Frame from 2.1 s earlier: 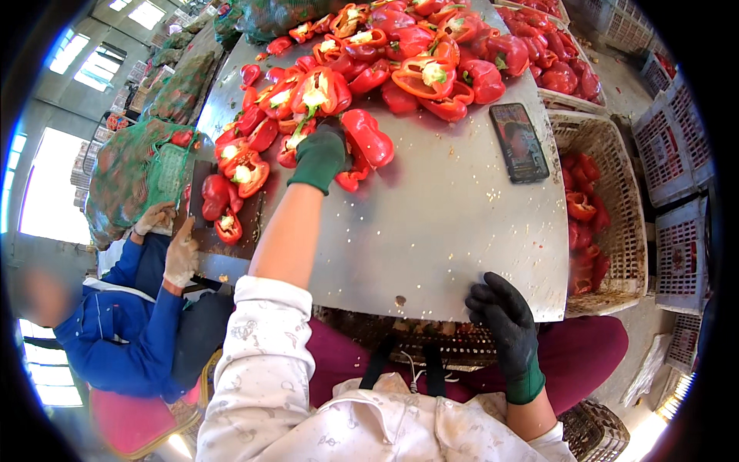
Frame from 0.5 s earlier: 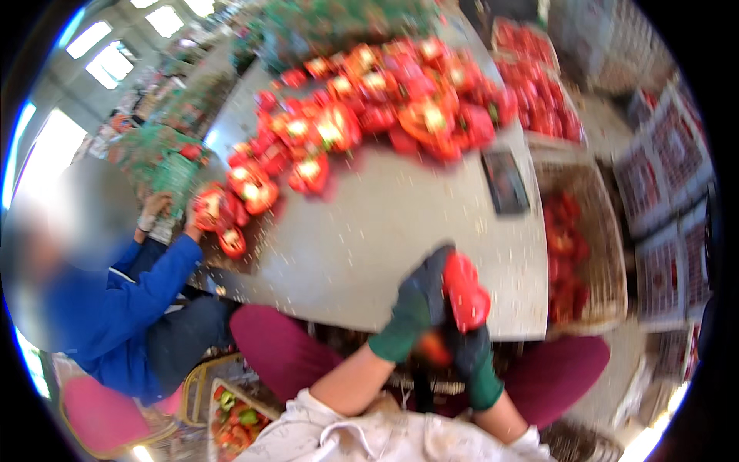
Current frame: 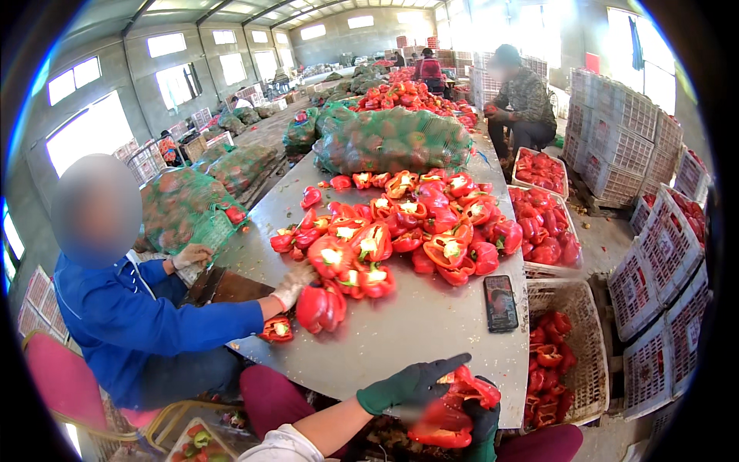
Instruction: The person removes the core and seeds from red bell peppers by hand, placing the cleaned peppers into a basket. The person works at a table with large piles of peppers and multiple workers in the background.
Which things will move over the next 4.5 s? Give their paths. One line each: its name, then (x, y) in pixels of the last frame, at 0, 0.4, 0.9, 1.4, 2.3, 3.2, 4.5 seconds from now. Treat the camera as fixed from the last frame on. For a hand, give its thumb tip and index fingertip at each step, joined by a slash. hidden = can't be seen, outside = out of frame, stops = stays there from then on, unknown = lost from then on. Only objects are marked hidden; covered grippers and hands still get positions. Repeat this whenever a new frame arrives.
red pepper half with stem: (375, 281) (375, 281) (375, 281) (443, 292) (490, 399) (448, 406) hidden
left hand: (446, 389)/(461, 355) (412, 363)/(414, 333) (360, 364)/(359, 350) (446, 291)/(425, 278) (436, 411)/(443, 364) (397, 415)/(425, 391) (337, 303)/(315, 282)
right hand: (467, 403)/(474, 381) (477, 405)/(471, 385) (539, 380)/(530, 364) (479, 386)/(476, 373) (434, 408)/(455, 378) (462, 425)/(457, 392) (513, 392)/(501, 368)

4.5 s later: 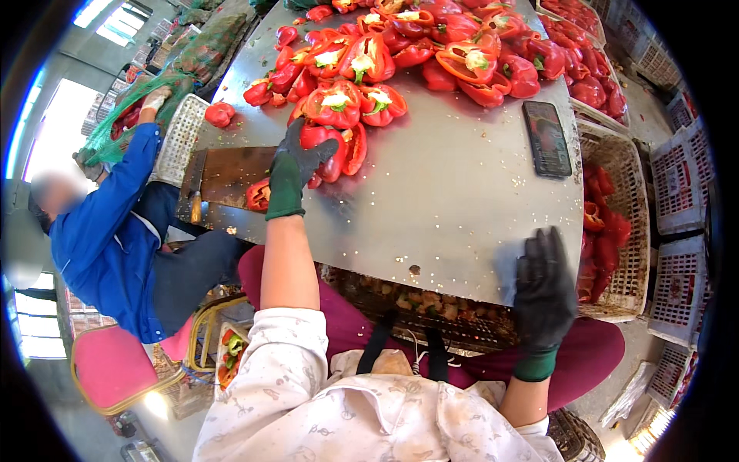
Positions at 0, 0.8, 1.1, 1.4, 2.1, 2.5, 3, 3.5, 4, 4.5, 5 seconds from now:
large red pepper half with long stem: (312, 144) (413, 238) (414, 241) (418, 208) (474, 194) (474, 194) (474, 194) (465, 200) (465, 236) (500, 308) (519, 293)
large red pepper half with short stem: (330, 156) (472, 251) (469, 253) (478, 270) (492, 269) (508, 277) (488, 282) (490, 292) (606, 242) hidden hidden
left hand: (333, 144)/(303, 124) (398, 229)/(414, 207) (386, 238)/(410, 206) (399, 215)/(400, 169) (461, 257)/(469, 235) (447, 271)/(450, 252) (436, 240)/(429, 216) (463, 228)/(446, 203) (439, 245)/(442, 222) (454, 327)/(465, 301) (406, 328)/(425, 292)
right hand: (571, 273)/(556, 232) (480, 259)/(480, 220) (490, 277)/(483, 254) (496, 275)/(484, 240) (496, 283)/(508, 244) (513, 288)/(522, 252) (500, 290)/(504, 257) (503, 298)/(512, 267) (597, 284)/(595, 258) (514, 282)/(495, 258) (565, 270)/(526, 243)

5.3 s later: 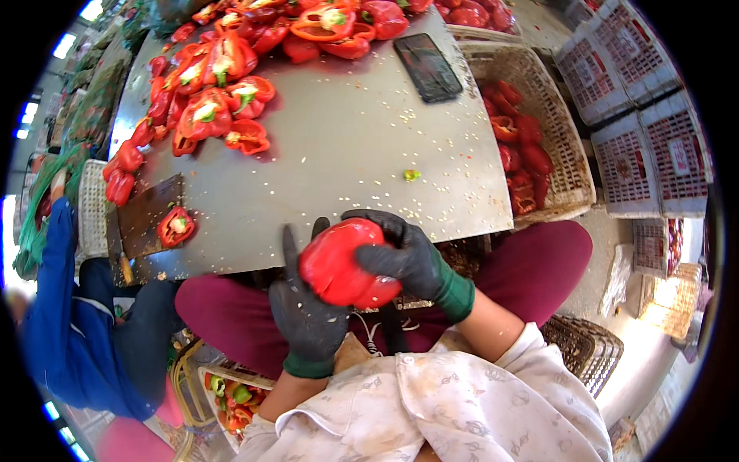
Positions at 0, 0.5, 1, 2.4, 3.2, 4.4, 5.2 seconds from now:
large red pepper half with long stem: (346, 263) (522, 173) hidden hidden hidden hidden hidden
thin red pepper half: (247, 136) (247, 136) (247, 136) (398, 228) (404, 222) (400, 239) (423, 203)
wide red pepper half with white core: (204, 114) (204, 114) (204, 114) (204, 114) (204, 114) (204, 114) (192, 129)
left hand: (303, 276)/(301, 224) (301, 162)/(295, 137) (421, 275)/(436, 263) (374, 211)/(373, 186) (321, 209)/(329, 207) (339, 227)/(348, 214) (259, 114)/(252, 93)
right hand: (362, 254)/(352, 219) (554, 183)/(528, 156) (522, 167)/(519, 141) (399, 219)/(392, 185) (408, 214)/(401, 179) (411, 233)/(386, 194) (445, 193)/(414, 175)

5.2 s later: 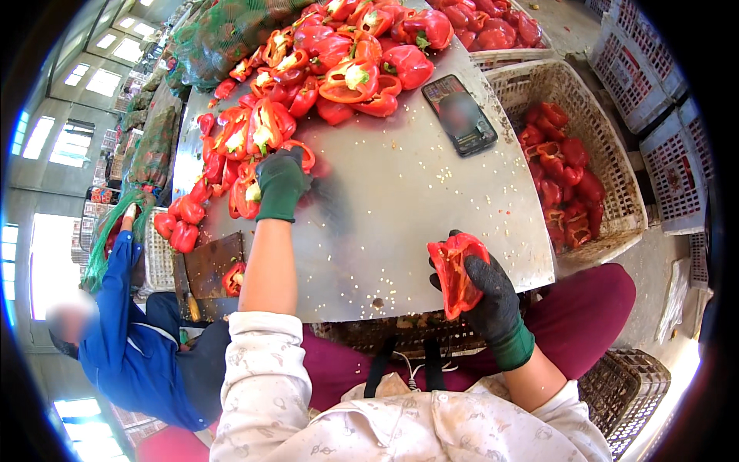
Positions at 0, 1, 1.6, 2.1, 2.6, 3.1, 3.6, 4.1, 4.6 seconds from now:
red pepper half with white core: (296, 157) (422, 270) (416, 279) (417, 274) (440, 254) (456, 249) (447, 252) (455, 251) (461, 267)
wide red pepper half with white core: (247, 192) (403, 222) (403, 222) (403, 222) (403, 222) (403, 222) (403, 222) (403, 222) (408, 217)
left hand: (309, 174)/(299, 154) (375, 309)/(367, 282) (412, 278)/(419, 262) (418, 273)/(421, 252) (424, 277)/(416, 255) (360, 310)/(364, 282) (449, 274)/(442, 250) (382, 326)/(384, 305) (410, 253)/(407, 211)
right hand: (479, 262)/(453, 237) (444, 271)/(454, 227) (431, 302)/(428, 265) (432, 298)/(432, 253) (462, 279)/(468, 213) (476, 272)/(479, 209) (465, 278)/(473, 228) (468, 273)/(486, 212) (494, 288)/(472, 244)

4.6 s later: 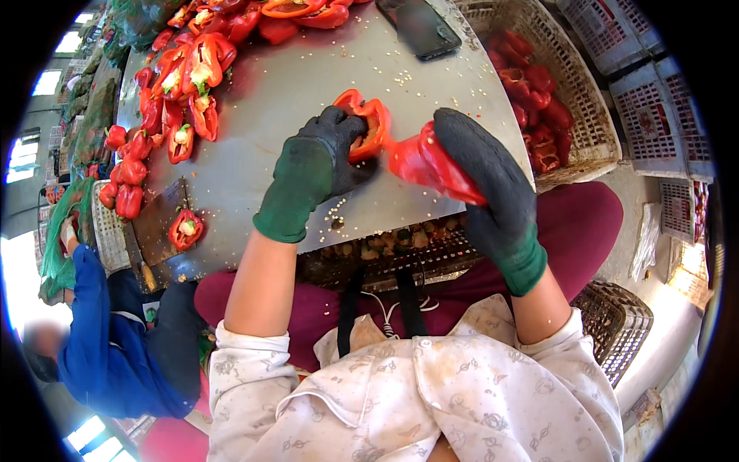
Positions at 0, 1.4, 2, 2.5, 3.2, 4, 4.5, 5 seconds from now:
red pepper half with white core: (433, 165) (561, 81) hidden hidden hidden hidden hidden hidden
wide red pepper half with white core: (363, 125) (403, 219) (395, 226) (437, 167) (450, 171) hidden hidden hidden
small round red pepper half: (185, 229) (185, 229) (185, 229) (185, 229) (185, 229) (261, 194) (406, 222) (573, 80)
left hand: (368, 167)/(361, 122) (376, 225)/(384, 190) (379, 236)/(387, 233) (362, 290)/(342, 230) (308, 251)/(302, 228) (260, 185)/(244, 169) (387, 227)/(376, 206) (328, 244)/(307, 199)
right hand: (474, 189)/(447, 130) (394, 267)/(380, 172) (394, 257)/(378, 173) (436, 176)/(451, 101) (444, 175)/(459, 106) (364, 228)/(362, 145) (407, 242)/(391, 200) (577, 101)/(576, 75)

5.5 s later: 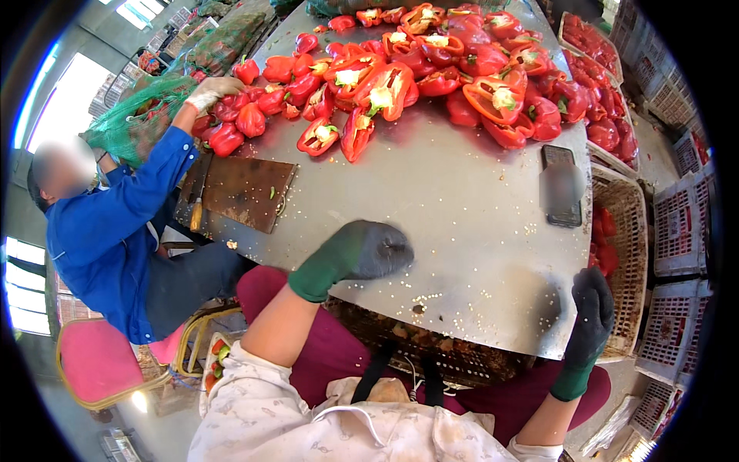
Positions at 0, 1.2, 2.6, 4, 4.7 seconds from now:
small red pepper half with stem: (318, 136) (492, 307) (537, 307) hidden hidden
narrow red pepper piece: (357, 134) (357, 134) (357, 134) (482, 321) (476, 333)
left hand: (397, 234)/(398, 215) (492, 319)/(501, 280) (383, 205)/(379, 190) (431, 308)/(455, 285) (449, 325)/(468, 294)
right hand: (594, 292)/(595, 270) (479, 333)/(512, 282) (538, 320)/(535, 287) (497, 344)/(499, 299) (482, 348)/(484, 302)

